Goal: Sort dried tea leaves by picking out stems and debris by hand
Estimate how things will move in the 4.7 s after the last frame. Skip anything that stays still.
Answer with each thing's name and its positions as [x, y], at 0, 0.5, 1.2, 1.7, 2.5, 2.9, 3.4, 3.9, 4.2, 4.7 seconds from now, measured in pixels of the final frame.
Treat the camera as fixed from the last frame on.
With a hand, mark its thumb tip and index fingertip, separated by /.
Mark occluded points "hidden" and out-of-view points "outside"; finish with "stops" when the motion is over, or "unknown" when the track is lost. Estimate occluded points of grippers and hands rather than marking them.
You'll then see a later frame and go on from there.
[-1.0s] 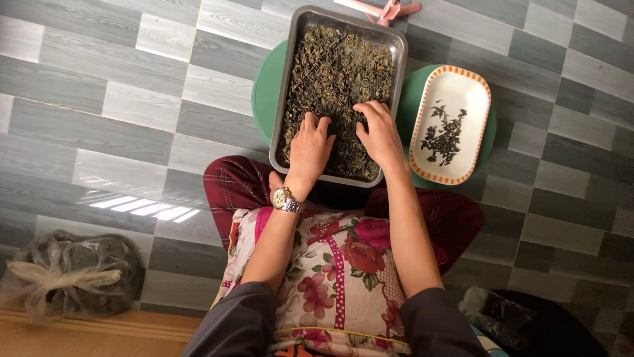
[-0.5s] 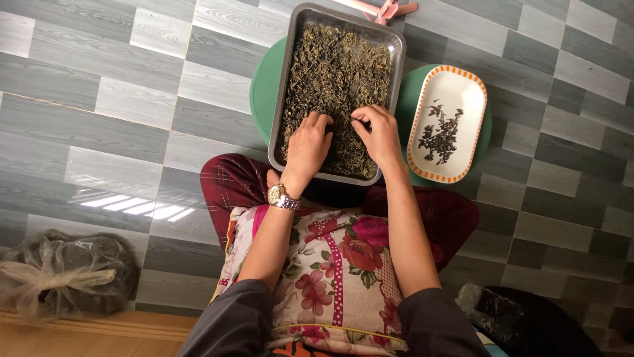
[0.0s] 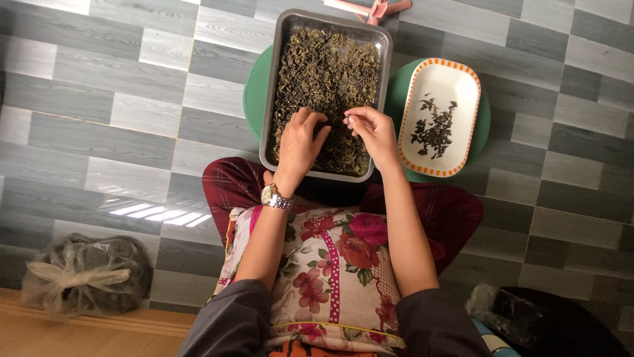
small dark tea leaf fragment: hidden hidden hidden [337, 138] [345, 142] [429, 126] hidden hidden hidden hidden
left hand: [327, 127]/[323, 121] [309, 113]/[308, 104] [321, 124]/[325, 121] [338, 141]/[339, 137] [350, 149]/[343, 135] [319, 139]/[315, 127] [323, 146]/[327, 124] [323, 146]/[325, 124] stops
right hand: [349, 118]/[345, 113] [411, 118]/[414, 112] [371, 129]/[371, 122] [338, 137]/[337, 133] [351, 141]/[346, 136] [429, 133]/[428, 123] [444, 131]/[450, 121] [442, 122]/[449, 107] [457, 121]/[452, 109] [456, 120]/[447, 114]

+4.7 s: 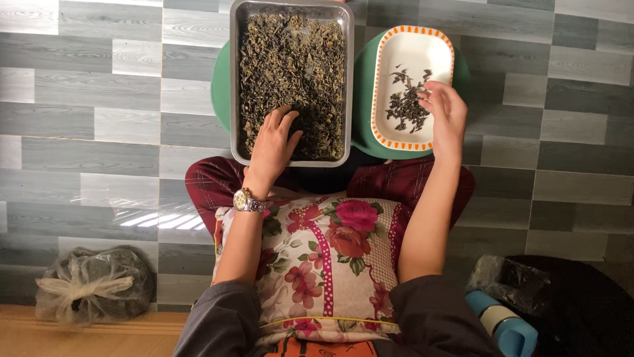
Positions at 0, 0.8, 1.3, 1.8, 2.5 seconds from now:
right hand: [435, 89]/[426, 83] [407, 108]/[413, 100] [408, 105]/[411, 100] [388, 104]/[391, 99] [326, 111]/[326, 94]

